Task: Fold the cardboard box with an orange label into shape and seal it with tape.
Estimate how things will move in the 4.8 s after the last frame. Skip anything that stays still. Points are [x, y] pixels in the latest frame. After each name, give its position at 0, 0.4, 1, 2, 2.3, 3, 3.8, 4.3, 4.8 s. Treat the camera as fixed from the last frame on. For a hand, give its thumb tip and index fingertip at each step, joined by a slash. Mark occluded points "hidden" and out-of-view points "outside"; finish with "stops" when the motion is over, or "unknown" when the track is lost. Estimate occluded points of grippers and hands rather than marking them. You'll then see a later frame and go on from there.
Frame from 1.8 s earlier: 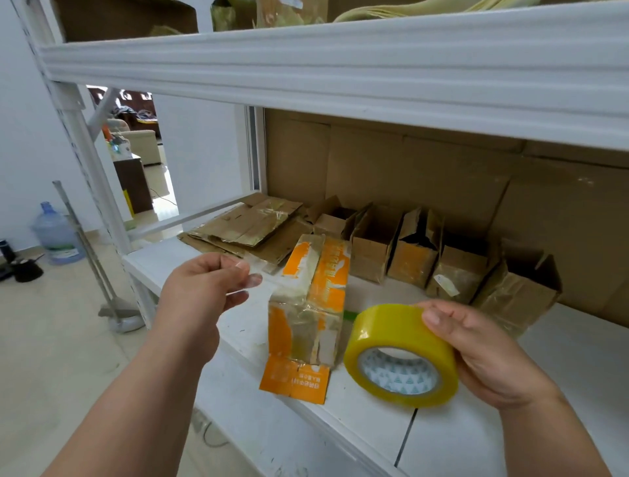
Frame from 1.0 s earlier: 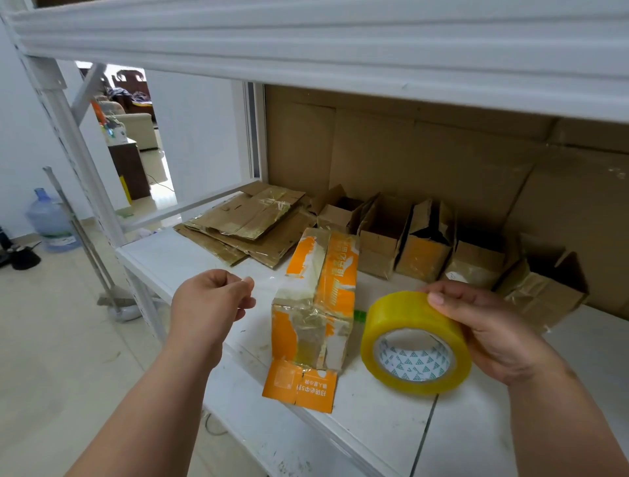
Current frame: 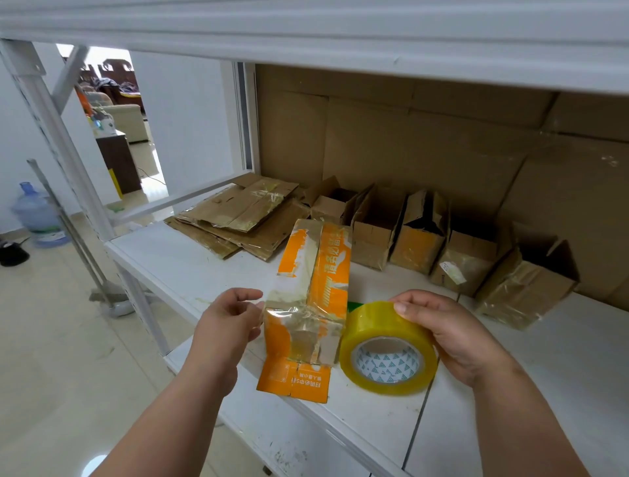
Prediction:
orange-printed cardboard box: [309, 293] [316, 292] [316, 290] [311, 292] [310, 292] [309, 289] [319, 282] [320, 269] [313, 270]
yellow tape roll: [388, 349] [390, 354] [378, 373] [378, 373] [378, 373] [378, 373] [378, 360] [318, 349] [314, 352]
left hand: [259, 308]/[265, 298] [303, 282]/[274, 281] [306, 309]/[302, 284] [278, 306]/[262, 269] [266, 307]/[277, 282] [308, 310]/[283, 258] [306, 306]/[306, 275] [295, 297]/[292, 279] [287, 291]/[288, 274]
right hand: [392, 309]/[384, 313] [395, 311]/[388, 317] [327, 314]/[324, 297] [324, 321]/[337, 310] [340, 324]/[343, 310] [324, 317]/[345, 312] [355, 314]/[356, 298] [320, 342]/[323, 312] [332, 375]/[317, 357]

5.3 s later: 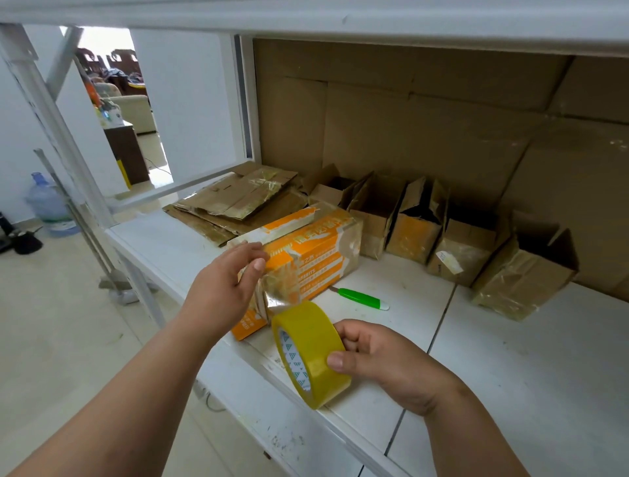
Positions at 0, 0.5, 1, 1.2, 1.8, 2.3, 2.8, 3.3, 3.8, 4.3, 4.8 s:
orange-printed cardboard box: [303, 259] [303, 259] [305, 251] [305, 251] [305, 251] [305, 251] [305, 251] [305, 251] [305, 251] [305, 251] [301, 244]
green utility knife: [359, 298] [351, 295] [357, 299] [361, 281] [303, 288] [291, 294] [297, 294] [291, 292] [334, 307] hidden hidden
left hand: [261, 260]/[269, 250] [277, 297]/[259, 253] [288, 299]/[275, 309] [281, 303]/[275, 305] [285, 308]/[288, 308] [288, 309]/[292, 306] [287, 310]/[289, 309] [284, 307]/[285, 308] [281, 308]/[280, 314] [285, 312]/[284, 317] [270, 275]/[278, 248]
right hand: [326, 355]/[314, 340] [352, 313]/[348, 307] [374, 305]/[365, 295] [374, 288]/[366, 284] [313, 278]/[300, 273] [297, 275]/[294, 277] [306, 278]/[301, 282] [298, 281]/[298, 287] [343, 299]/[335, 289] [287, 304]/[292, 305] [287, 300]/[293, 298]

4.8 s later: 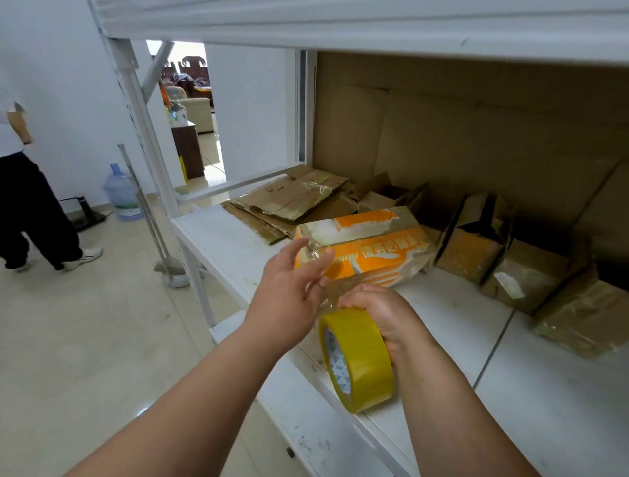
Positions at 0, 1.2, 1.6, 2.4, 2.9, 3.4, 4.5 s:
orange-printed cardboard box: [362, 252] [353, 256] [346, 252] [345, 252] [341, 248] stops
left hand: [323, 277]/[332, 252] [323, 274]/[329, 255] [312, 274]/[327, 253] [317, 283]/[319, 234] [354, 296]/[344, 289] [365, 297]/[355, 284] [356, 298]/[362, 304]
right hand: [337, 304]/[343, 303] [358, 301]/[360, 300] [351, 292]/[355, 292] [357, 294]/[358, 297] [361, 295]/[361, 301] [377, 288]/[372, 297] [355, 304]/[383, 290]

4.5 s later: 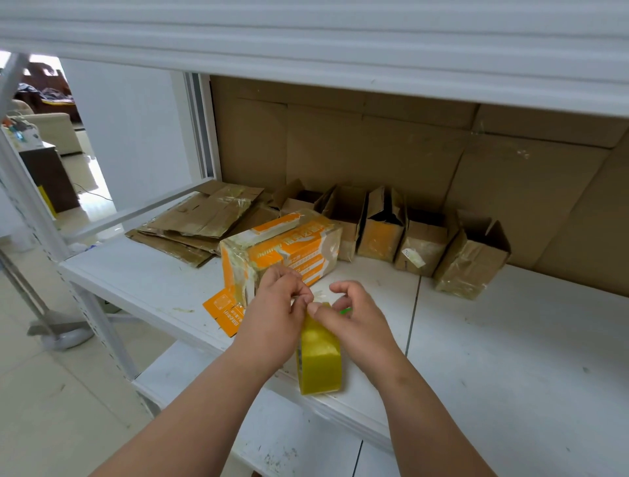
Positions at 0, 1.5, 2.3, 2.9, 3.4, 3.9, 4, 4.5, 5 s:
orange-printed cardboard box: [281, 254] [288, 254] [270, 259] [262, 255] [260, 248] [364, 240] [400, 245] [595, 348] [610, 339]
yellow tape roll: [319, 354] [405, 348] stops
left hand: [304, 296]/[312, 299] [267, 266]/[252, 242] [215, 265]/[199, 235] [227, 266]/[194, 240] [222, 236]/[171, 198] [323, 211]/[279, 147] [350, 219]/[324, 166] [554, 286]/[539, 233] [576, 343]/[540, 321]
right hand: [306, 301]/[325, 283] [324, 262]/[335, 233] [313, 251]/[324, 245] [310, 265]/[320, 245] [320, 251]/[334, 238] [433, 275]/[463, 249] [467, 292]/[498, 269] outside outside

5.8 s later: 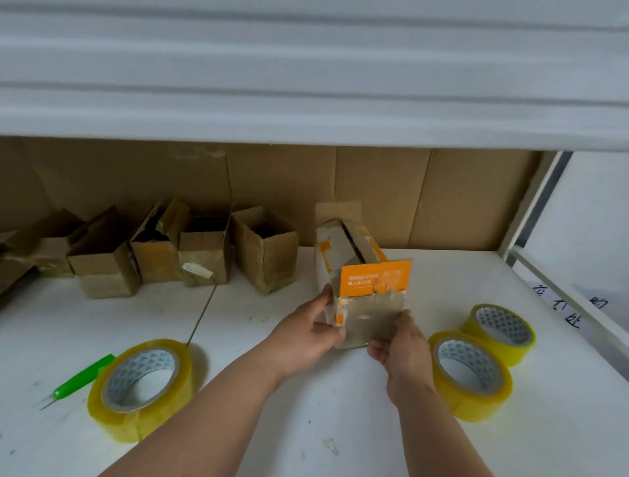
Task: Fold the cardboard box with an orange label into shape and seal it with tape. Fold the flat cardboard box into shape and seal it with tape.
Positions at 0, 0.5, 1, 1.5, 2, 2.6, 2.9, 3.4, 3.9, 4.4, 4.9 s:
orange-printed cardboard box: [360, 283] [319, 269] [333, 261] [303, 257] stops
left hand: [347, 325]/[341, 280] [301, 292]/[301, 281] [275, 287]/[263, 255] [258, 272]/[250, 238] [252, 278]/[244, 244] [175, 320]/[162, 271] [73, 352]/[71, 296] outside outside outside outside
right hand: [404, 311]/[387, 313] [345, 285]/[345, 285] [365, 274]/[360, 280] [322, 283]/[338, 273] [308, 293]/[316, 275] [212, 315]/[243, 278] [121, 338]/[158, 294] outside outside outside outside

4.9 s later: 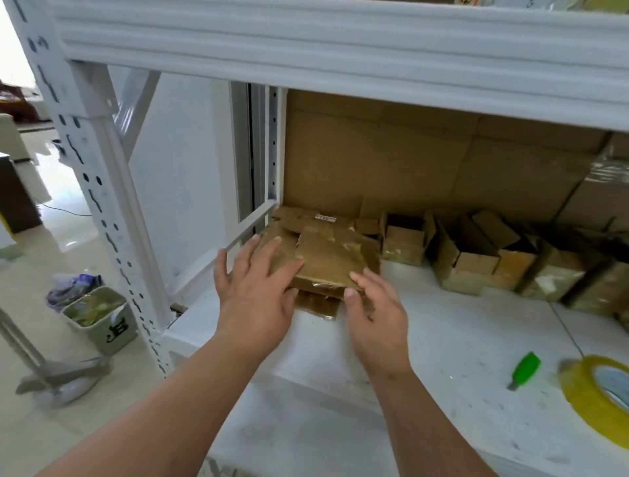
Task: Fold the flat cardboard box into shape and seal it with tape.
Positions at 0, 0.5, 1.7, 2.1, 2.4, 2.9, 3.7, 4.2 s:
brown cardboard box with white shipping label: [324, 260] [373, 252] [434, 306] [432, 300] [448, 293] [443, 332] [456, 303] [447, 295]
left hand: [289, 293]/[298, 262] [335, 269]/[345, 279] [384, 308]/[380, 302] [375, 311]/[379, 280] [389, 285]/[383, 289] [392, 284]/[398, 287] [438, 283]/[415, 272] [404, 253]/[378, 254]
right hand: [350, 289]/[351, 272] [438, 318]/[460, 297] [544, 347]/[537, 332] [509, 353]/[521, 320] [548, 332]/[544, 313] [525, 355]/[526, 321] [586, 321]/[535, 303] [571, 318]/[551, 321]

